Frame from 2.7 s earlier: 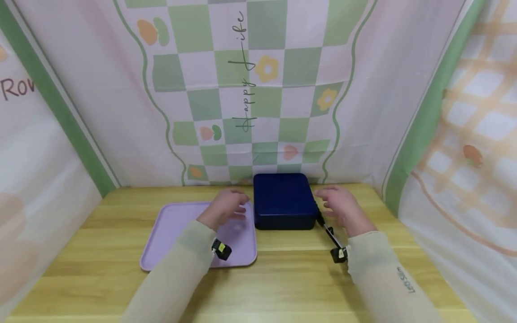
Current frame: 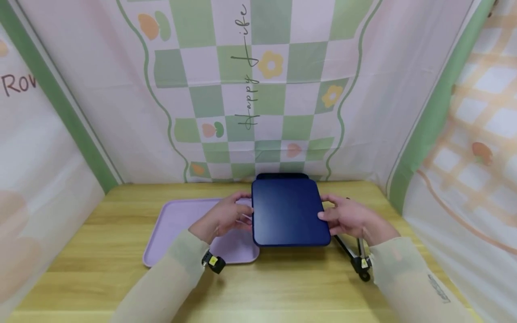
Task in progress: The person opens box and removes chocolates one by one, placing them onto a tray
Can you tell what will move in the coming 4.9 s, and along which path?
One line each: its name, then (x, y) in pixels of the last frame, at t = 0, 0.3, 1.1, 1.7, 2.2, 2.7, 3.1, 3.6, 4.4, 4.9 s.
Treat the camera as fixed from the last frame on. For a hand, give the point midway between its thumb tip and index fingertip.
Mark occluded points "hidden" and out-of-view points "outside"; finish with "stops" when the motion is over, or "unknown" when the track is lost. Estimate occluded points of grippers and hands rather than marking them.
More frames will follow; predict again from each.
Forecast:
navy blue box lid: (289, 212) (292, 221) (302, 257) (304, 272) (302, 275) (300, 273) (297, 266) (297, 262) stops
left hand: (265, 204) (266, 211) (277, 245) (275, 266) (280, 269) (285, 300) (283, 291) (281, 287) (282, 282) (249, 248)
right hand: (328, 206) (331, 215) (344, 248) (347, 268) (339, 269) (339, 287) (336, 278) (336, 275) (335, 267) (371, 240)

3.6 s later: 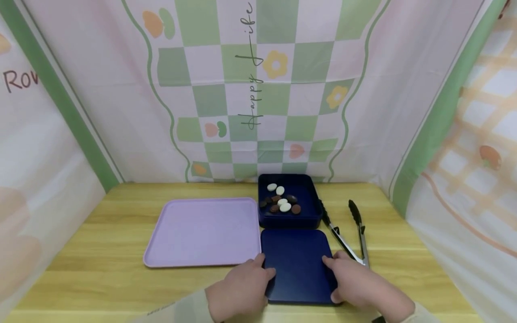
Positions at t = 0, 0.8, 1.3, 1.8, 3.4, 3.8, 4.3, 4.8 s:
black and steel tongs: (351, 236) (351, 236) (351, 236) (351, 239) hidden (361, 213) (390, 228) (388, 221)
left hand: (282, 290) (284, 285) (250, 250) (211, 252) (192, 253) (192, 253) unknown
right hand: (338, 278) (338, 270) (374, 244) (368, 248) unknown

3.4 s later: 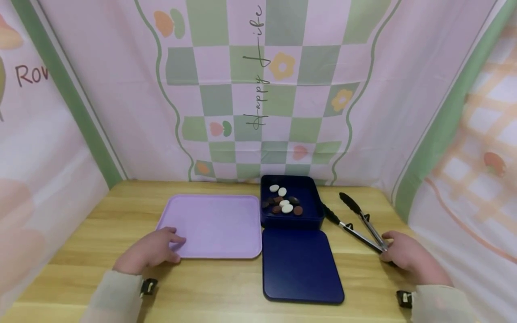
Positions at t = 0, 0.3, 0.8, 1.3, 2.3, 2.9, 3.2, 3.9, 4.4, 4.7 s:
black and steel tongs: hidden (365, 214) (391, 216) (390, 213) (403, 204) (362, 189) (344, 193) (328, 192) (332, 193) (335, 193)

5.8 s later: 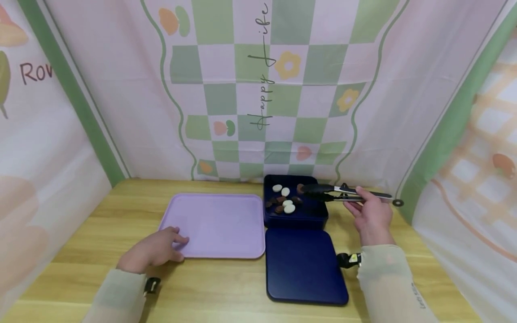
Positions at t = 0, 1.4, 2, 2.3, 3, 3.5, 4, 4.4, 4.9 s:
black and steel tongs: (347, 194) (259, 167) (214, 186) (210, 189) (213, 188) (237, 181) (287, 170) (322, 171) (327, 179)
brown milk chocolate: (301, 188) (217, 171) (181, 193) (179, 198) stops
right hand: (374, 186) (281, 157) (233, 177) (226, 182) (229, 180) (253, 172) (306, 161) (334, 164) (337, 174)

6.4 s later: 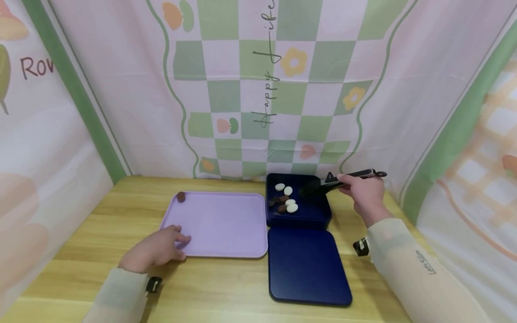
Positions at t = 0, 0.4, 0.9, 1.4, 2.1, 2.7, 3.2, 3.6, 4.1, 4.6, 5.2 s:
black and steel tongs: (339, 182) (342, 184) (332, 180) (293, 177) (249, 183) (233, 190) (235, 191) (236, 190) (239, 187) (264, 176) (309, 168)
dark chocolate: (302, 193) (303, 191) (286, 178) (251, 177) (211, 186) (200, 196) (206, 198) stops
right hand: (353, 173) (359, 174) (351, 171) (314, 169) (268, 175) (250, 183) (251, 182) (249, 182) (252, 180) (278, 169) (323, 160)

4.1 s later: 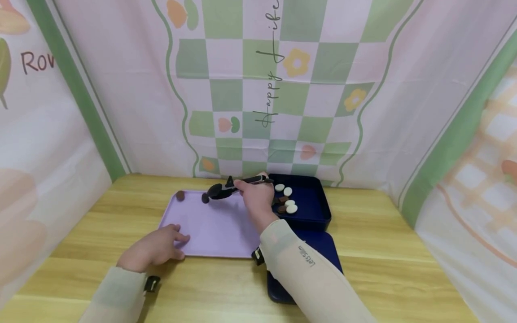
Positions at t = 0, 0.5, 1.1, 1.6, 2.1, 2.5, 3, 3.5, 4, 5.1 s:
black and steel tongs: (239, 186) (264, 175) (309, 168) (315, 176) (317, 177) (325, 177) (326, 178) (330, 177) (300, 172) (257, 183)
white chocolate: (288, 191) (288, 191) (288, 191) (288, 191) (288, 192) (295, 192) (293, 190) (287, 181) (257, 177) (230, 198)
right hand: (252, 179) (279, 168) (323, 160) (329, 168) (330, 170) (337, 170) (340, 168) (349, 169) (318, 164) (270, 177)

